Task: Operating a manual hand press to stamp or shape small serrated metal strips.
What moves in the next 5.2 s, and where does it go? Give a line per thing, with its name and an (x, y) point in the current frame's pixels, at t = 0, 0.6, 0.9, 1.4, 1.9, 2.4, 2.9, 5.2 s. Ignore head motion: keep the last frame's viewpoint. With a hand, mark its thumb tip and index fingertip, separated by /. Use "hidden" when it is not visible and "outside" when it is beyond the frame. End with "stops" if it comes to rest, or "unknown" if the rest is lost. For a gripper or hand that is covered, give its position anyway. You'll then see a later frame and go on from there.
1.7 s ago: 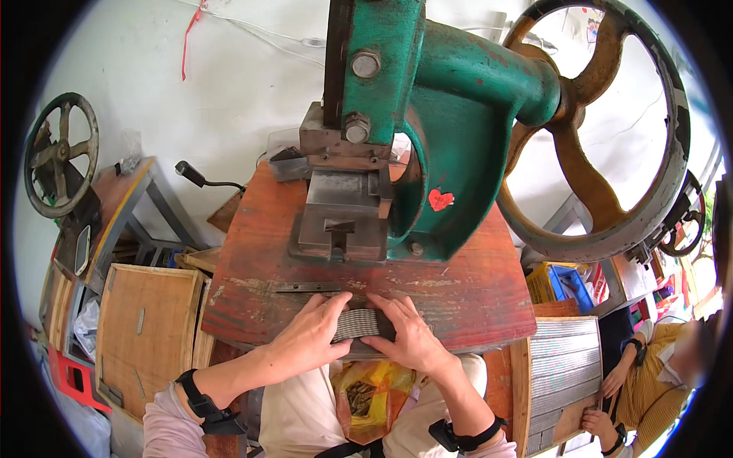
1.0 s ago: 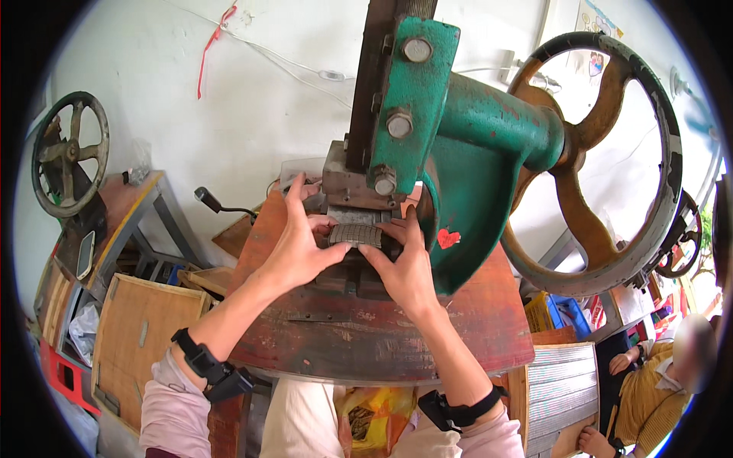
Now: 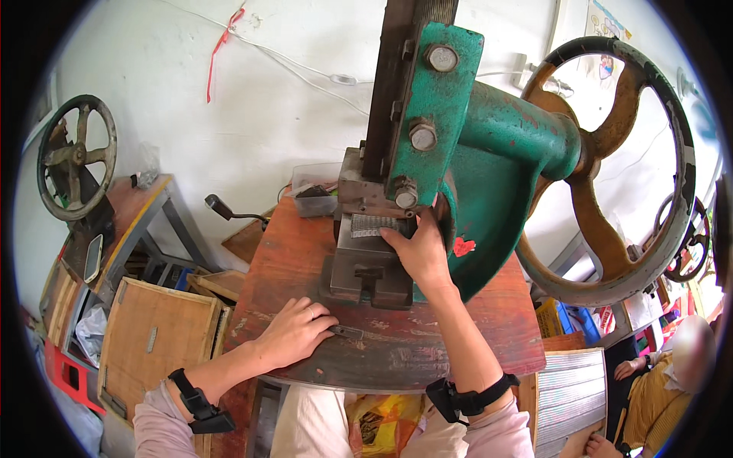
flat dark metal bar: (334, 330) (361, 235) stops
left hand: (331, 339)/(335, 323) (352, 239)/(338, 219) (356, 241)/(342, 216) (355, 238)/(339, 215) (357, 240)/(339, 213) (359, 240)/(339, 213) (358, 238)/(338, 215) (369, 241)/(366, 235)

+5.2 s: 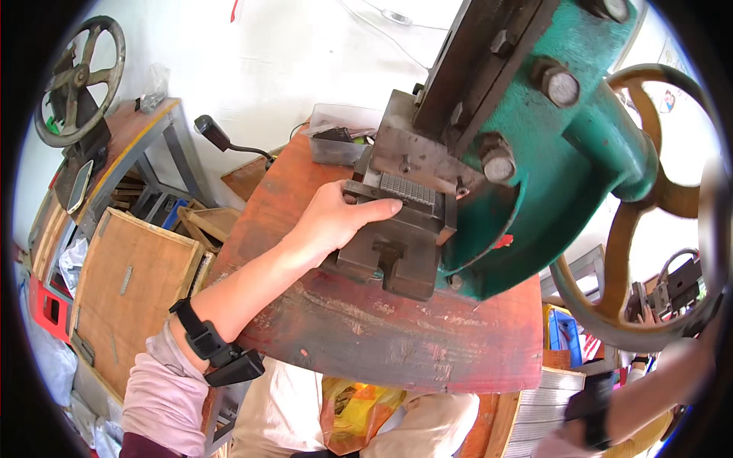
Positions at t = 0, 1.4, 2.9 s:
bunch of serrated metal strips: (408, 190) (408, 190) (327, 381)
flat dark metal bar: (387, 202) (310, 307) (310, 307)
left hand: (396, 207)/(391, 199) (308, 300)/(305, 278) (315, 347)/(373, 348)

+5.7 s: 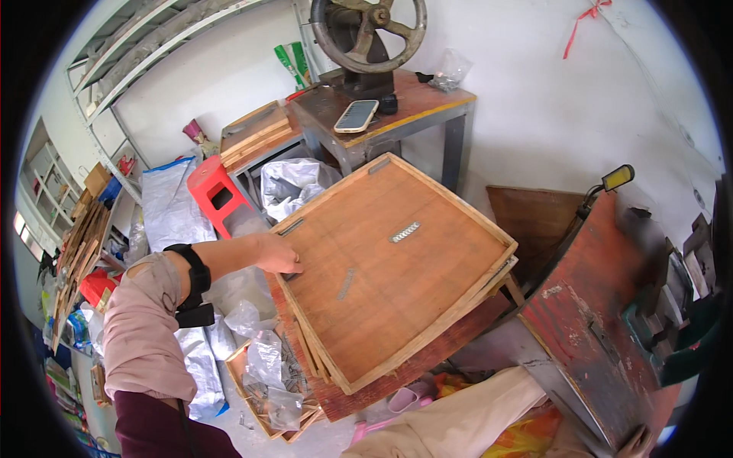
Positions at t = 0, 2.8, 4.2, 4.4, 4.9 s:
left hand: (284, 271)/(292, 267) (484, 314)/(491, 295) (607, 403)/(626, 387) (609, 402)/(636, 380) (611, 397)/(638, 374)

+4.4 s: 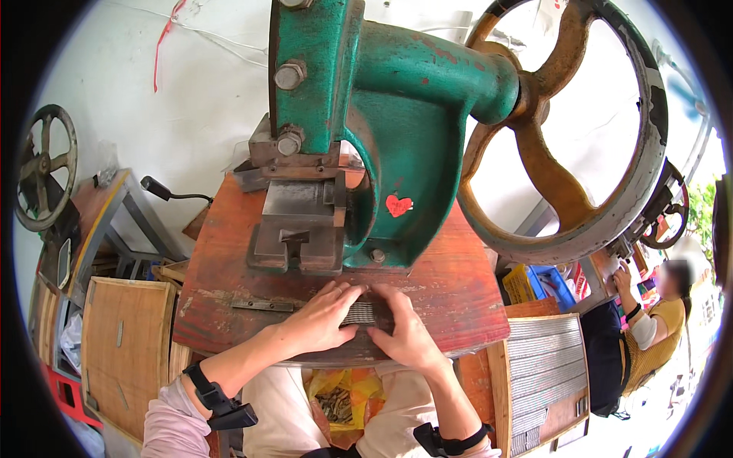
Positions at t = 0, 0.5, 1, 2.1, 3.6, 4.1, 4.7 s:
bunch of serrated metal strips: (361, 313) (353, 314) (299, 196) (303, 191) (301, 186) stops
flat dark metal bar: (266, 306) (266, 306) (266, 306) (252, 247) (289, 197) (295, 195) (290, 192)
left hand: (354, 328)/(364, 290) (341, 328)/(346, 290) (287, 203)/(245, 138) (240, 262)/(238, 248) (275, 203)/(268, 183) (283, 204)/(281, 183) (285, 205)/(283, 185)
right hand: (371, 324)/(379, 283) (364, 330)/(369, 294) (312, 209)/(348, 167) (322, 197)/(354, 159) (452, 354)/(461, 335) (381, 322)/(386, 307) (301, 194)/(337, 167)

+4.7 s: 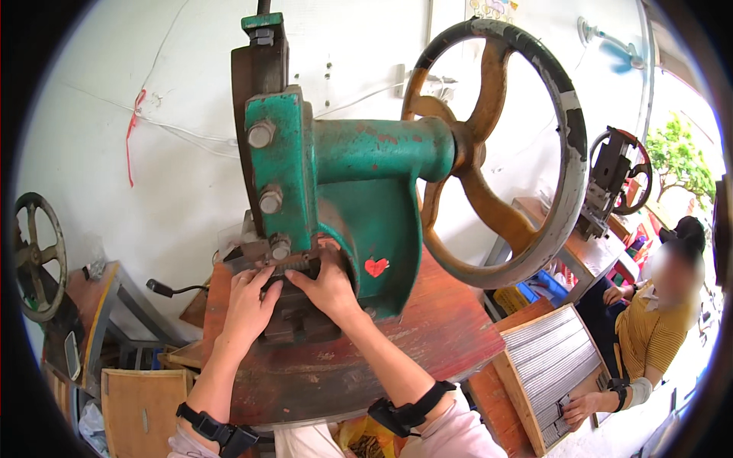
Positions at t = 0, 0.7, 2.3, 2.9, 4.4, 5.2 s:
grey serrated metal strip: hidden hidden hidden (294, 443) (180, 440) (180, 440)
left hand: (278, 286)/(272, 268) (276, 286)/(270, 269) (172, 377)/(167, 351) (280, 451)/(280, 444) outside outside
right hand: (290, 273)/(315, 243) (288, 284)/(309, 241) (286, 310)/(309, 275) (309, 442)/(308, 430) (327, 372)/(331, 363) (338, 369)/(338, 367)

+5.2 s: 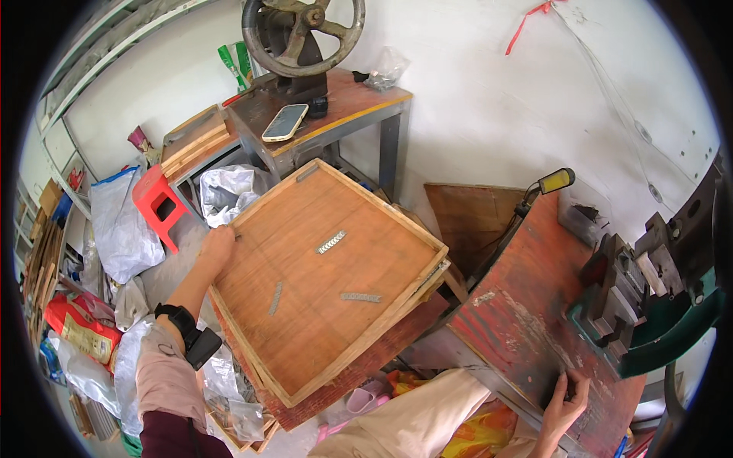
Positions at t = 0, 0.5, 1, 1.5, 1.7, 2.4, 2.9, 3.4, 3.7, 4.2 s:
small bunch of serrated metal strips: hidden hidden (328, 236) (468, 303) (562, 389) (568, 391) (567, 389) (563, 388) stops
shiny serrated metal strip: (331, 242) (346, 239) hidden hidden hidden hidden hidden hidden hidden hidden
left hand: (236, 239)/(232, 236) (341, 244)/(344, 236) (326, 239)/(328, 236) (459, 314)/(470, 301) (550, 386)/(565, 376) (555, 397)/(568, 385) (557, 395)/(569, 385) (550, 391)/(579, 372) (544, 387)/(564, 373) (546, 386)/(566, 375)
right hand: (568, 377)/(569, 375) (564, 377)/(566, 375) (555, 379)/(560, 373) (548, 380)/(568, 367) (555, 395)/(583, 373) (600, 404)/(594, 385) (600, 405)/(593, 387) (561, 399)/(580, 379) (560, 396)/(578, 378) (559, 395)/(572, 381)

